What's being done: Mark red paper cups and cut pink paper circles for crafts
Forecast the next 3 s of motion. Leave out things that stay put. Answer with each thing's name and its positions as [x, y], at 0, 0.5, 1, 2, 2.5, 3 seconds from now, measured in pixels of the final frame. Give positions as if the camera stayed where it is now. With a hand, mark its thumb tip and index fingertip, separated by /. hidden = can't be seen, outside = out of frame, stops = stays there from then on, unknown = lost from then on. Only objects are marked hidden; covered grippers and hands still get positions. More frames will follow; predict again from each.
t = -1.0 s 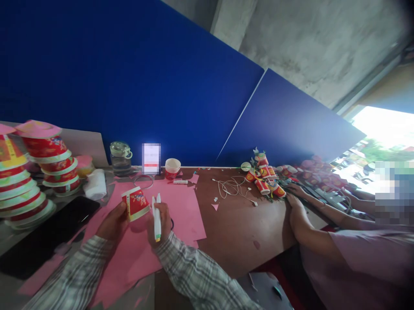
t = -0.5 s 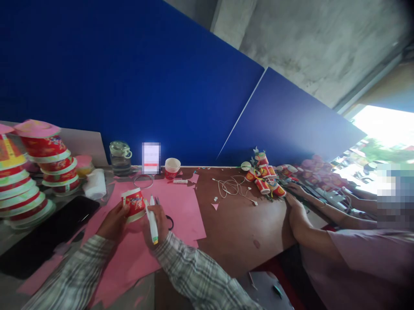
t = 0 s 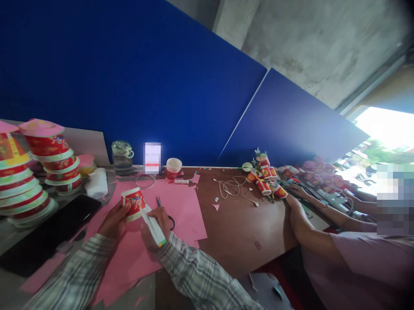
white marker with green end: [157, 228] [155, 225] [156, 212] [153, 209] [151, 208] [146, 205]
white marker with yellow end: [152, 229] [154, 226] [159, 215] [157, 212] [157, 215] [160, 222]
right hand: [146, 222]/[149, 215] [147, 220]/[150, 212] [152, 211]/[156, 198] [154, 222]/[154, 199] [155, 214]/[156, 198] [152, 214]/[151, 208]

